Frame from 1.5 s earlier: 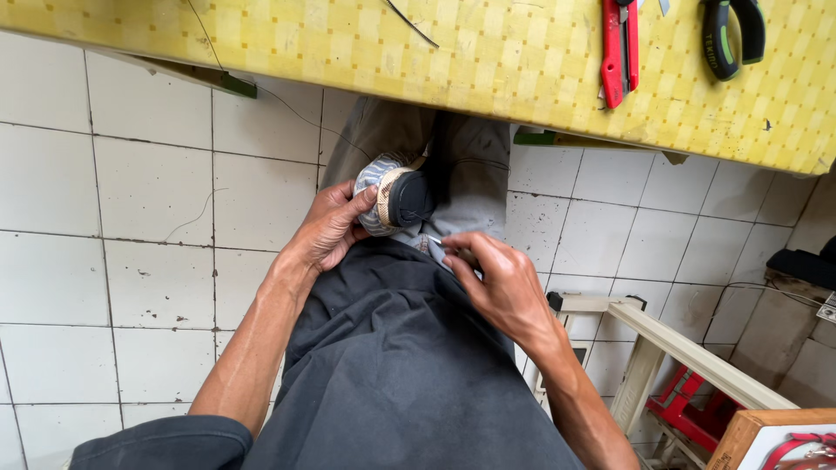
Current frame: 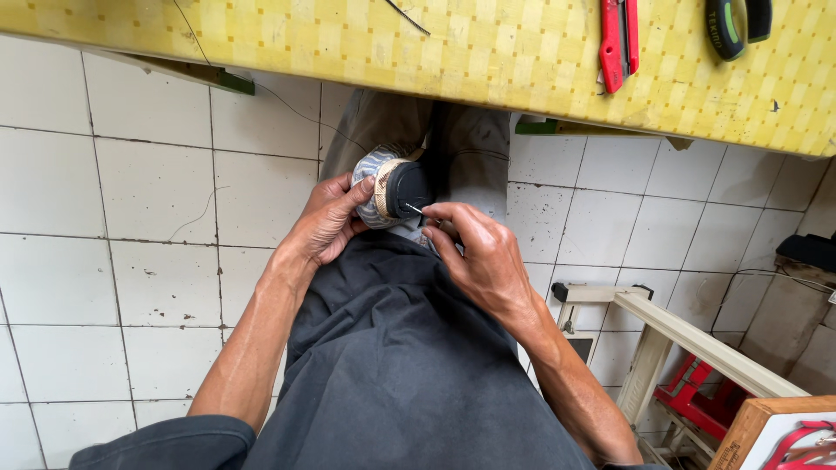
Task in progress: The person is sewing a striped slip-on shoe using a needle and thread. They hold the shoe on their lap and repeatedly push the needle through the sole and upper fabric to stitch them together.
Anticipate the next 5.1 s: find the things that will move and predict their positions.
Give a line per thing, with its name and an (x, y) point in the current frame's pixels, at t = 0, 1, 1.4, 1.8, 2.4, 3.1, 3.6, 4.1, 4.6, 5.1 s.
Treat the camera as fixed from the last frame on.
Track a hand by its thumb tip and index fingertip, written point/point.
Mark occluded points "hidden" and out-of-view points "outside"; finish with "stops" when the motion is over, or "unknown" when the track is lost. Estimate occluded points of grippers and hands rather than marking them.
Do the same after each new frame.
blue-and-white striped shoe with black sole: (395, 187) (384, 186) (380, 184) (356, 185) (344, 183) (362, 175) (363, 187) (389, 201) (431, 180) (401, 133)
stitching needle (hand awl): (426, 215) (531, 241) (399, 215) hidden hidden hidden hidden hidden (481, 202) (548, 193)
black sewing thread: (300, 115) (301, 110) (283, 103) (261, 98) (292, 98) (315, 110) hidden hidden hidden outside
left hand: (380, 180)/(377, 197) (348, 193)/(336, 218) (345, 193)/(334, 219) (319, 219)/(310, 243) (291, 144)/(300, 169) (317, 133)/(322, 158) (249, 222)/(277, 221) (381, 260)/(375, 227) (453, 220)/(445, 192) (398, 138)/(398, 113)
right hand: (428, 235)/(426, 221) (525, 244)/(523, 236) (400, 231)/(390, 218) (378, 192)/(383, 187) (341, 186)/(346, 185) (318, 202)/(323, 194) (356, 210)/(360, 209) (406, 227)/(413, 227) (478, 207)/(485, 214) (545, 216)/(543, 186)

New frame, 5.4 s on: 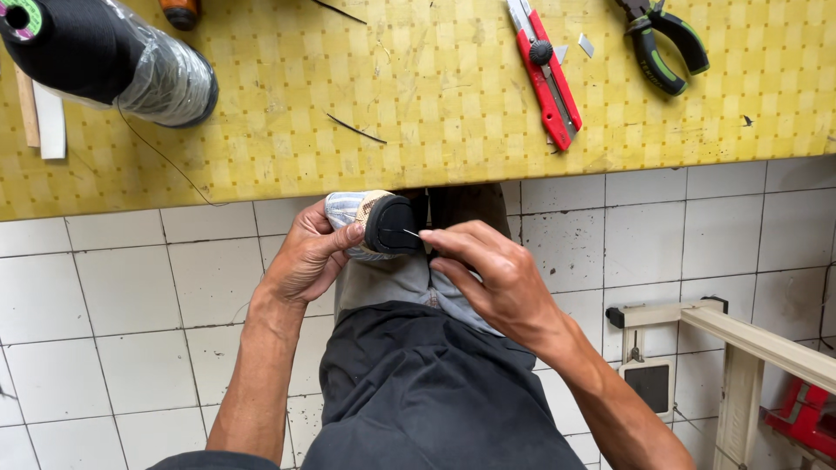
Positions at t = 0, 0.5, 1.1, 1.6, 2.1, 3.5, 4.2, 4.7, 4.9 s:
stitching needle (hand awl): (421, 236) (397, 220) (393, 215) (392, 214) (396, 215) (418, 215) (409, 206) (398, 193) (410, 207)
left hand: (371, 233)/(369, 211) (358, 218)/(365, 204) (358, 218)/(365, 205) (360, 217)/(365, 203) (365, 229)/(368, 208) (379, 242)/(387, 231) (375, 227)/(376, 212) (371, 216)/(385, 202) (373, 226)/(385, 207)
right hand: (436, 267)/(425, 241) (412, 248)/(396, 225) (405, 237)/(394, 216) (405, 236)/(394, 217) (414, 232)/(399, 218) (407, 229)/(413, 233) (418, 225)/(416, 220) (405, 216)/(405, 204) (421, 229)/(416, 215)

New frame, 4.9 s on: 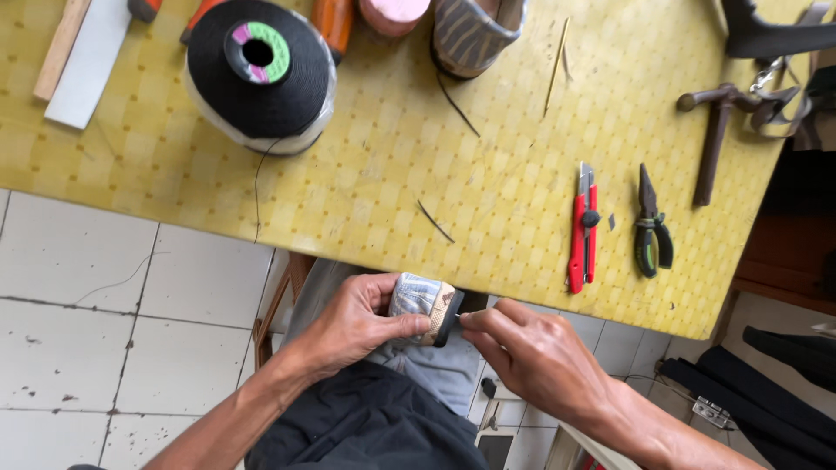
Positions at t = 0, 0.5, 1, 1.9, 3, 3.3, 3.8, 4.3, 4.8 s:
blue-and-white striped shoe with black sole: (426, 309) (468, 313) (468, 315) (461, 325) (456, 326) (461, 330) (416, 346) (406, 335) (407, 333)
stitching needle (hand awl): (464, 317) (505, 327) (497, 325) (505, 348) hidden hidden (438, 396) (423, 382) (422, 376)
left hand: (435, 332)/(442, 310) (483, 338)/(485, 312) (485, 339)/(483, 323) (465, 375)/(450, 347) (480, 425)/(483, 415) (483, 445)/(491, 407) (421, 403)/(421, 383) (410, 387)/(412, 368) (410, 383)/(411, 366)
right hand: (471, 343)/(468, 328) (507, 351)/(510, 340) (498, 346)/(501, 337) (504, 359)/(504, 346) (476, 380)/(473, 376) (502, 403)/(499, 396) (442, 416)/(439, 399) (428, 386)/(425, 386) (423, 382)/(421, 380)

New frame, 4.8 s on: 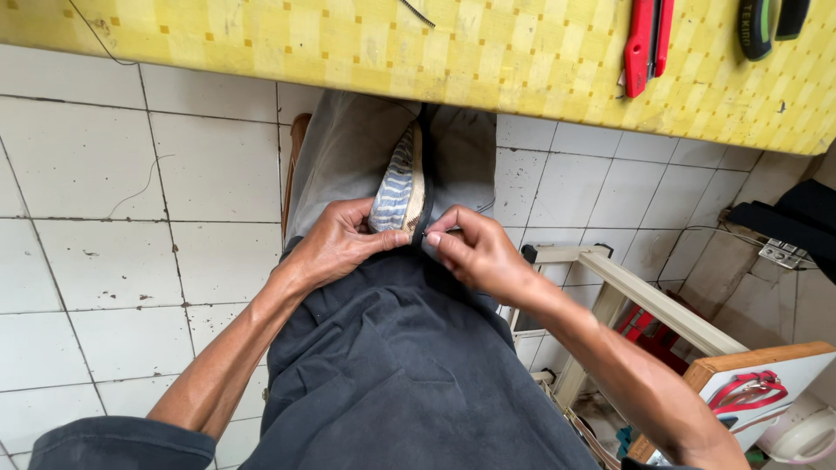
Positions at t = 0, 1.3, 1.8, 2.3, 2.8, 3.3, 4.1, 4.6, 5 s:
blue-and-white striped shoe with black sole: (402, 187) (455, 190) (451, 189) (453, 193) (432, 208) (438, 209) (455, 207) (460, 203) (468, 198)
stitching needle (hand awl): (431, 236) (499, 240) (499, 236) (499, 244) (465, 269) (471, 269) (483, 256) (494, 251) (503, 239)
black sewing thread: (115, 57) (75, 2) (242, 72) (249, 80) (238, 111) (268, 126) (282, 118) (271, 138) (274, 131)
left hand: (414, 243)/(415, 224) (443, 232)/(441, 221) (369, 212)/(364, 204) (408, 231)/(406, 228) (342, 262)/(341, 263) (354, 238)/(367, 245) (451, 257)/(438, 267) (450, 252)/(458, 256) (444, 234)/(455, 242)
right hand: (432, 242)/(431, 241) (493, 252)/(489, 244) (495, 248)/(489, 242) (493, 253)/(485, 242) (469, 285)/(462, 273) (470, 283)/(461, 271) (481, 270)/(473, 258) (491, 261)/(483, 249) (500, 247)/(492, 236)

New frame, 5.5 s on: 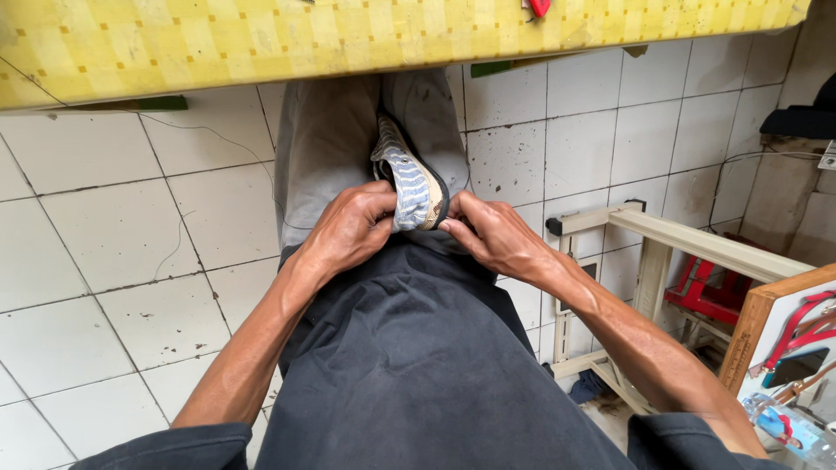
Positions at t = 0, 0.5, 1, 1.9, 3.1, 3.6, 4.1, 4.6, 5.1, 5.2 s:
blue-and-white striped shoe with black sole: (410, 180) (429, 172) (400, 169) (367, 182) (320, 194) stops
stitching needle (hand awl): (453, 219) (467, 212) (443, 210) (409, 233) (362, 241) (350, 250) (335, 246) (349, 260) (339, 238) (338, 242)
black sewing thread: (232, 144) (250, 147) (243, 148) (228, 126) (187, 176) (180, 174) (187, 167) (189, 166) (180, 173) (187, 170)
left hand: (403, 224)/(396, 233) (426, 218)/(414, 221) (296, 165)/(307, 197) (338, 214)/(333, 247) (292, 218)/(291, 254) (294, 219)/(289, 253) (294, 215)/(292, 250) stops
right hand: (448, 233)/(454, 227) (451, 222)/(457, 207) (428, 221)/(430, 194) (419, 250)/(412, 241) (382, 259)/(376, 252) (361, 265)/(361, 257) (349, 264)/(348, 255) (366, 276)/(361, 270) (351, 255)/(350, 249) (349, 258)/(349, 252)

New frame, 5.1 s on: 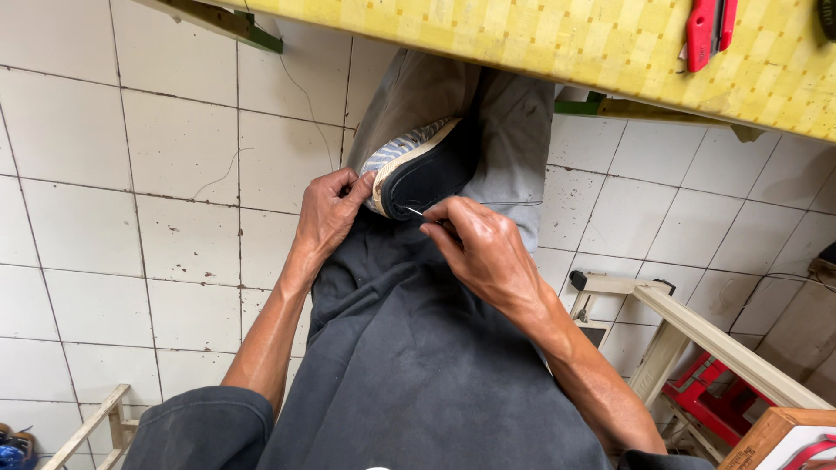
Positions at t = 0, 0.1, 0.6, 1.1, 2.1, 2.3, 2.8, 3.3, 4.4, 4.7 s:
blue-and-white striped shoe with black sole: (418, 166) (418, 165) (417, 166) (418, 165) (410, 166) (410, 166) (399, 166) (403, 164) (416, 175) (449, 170)
stitching needle (hand awl): (422, 214) (420, 218) (418, 207) (571, 226) (439, 204) (441, 208) hidden hidden hidden hidden
black sewing thread: (308, 104) (314, 104) (310, 106) (315, 105) (314, 112) (316, 119) (316, 103) (313, 93) (325, 152) hidden
left hand: (375, 179)/(361, 209) (376, 178)/(362, 209) (376, 176)/(362, 208) (367, 177)/(359, 207) (297, 156)/(314, 172) (311, 142)/(328, 162) (361, 131)/(371, 161) (359, 116)/(360, 144) (314, 220)/(298, 199) (463, 223)/(454, 198)
right hand: (427, 233)/(430, 227) (424, 235)/(426, 230) (424, 226)/(426, 219) (597, 186)/(612, 191) (423, 230)/(418, 196) (430, 225)/(430, 223) (371, 189)/(373, 180) (360, 185)/(365, 182) (411, 204)/(420, 202) (463, 193)/(476, 194)

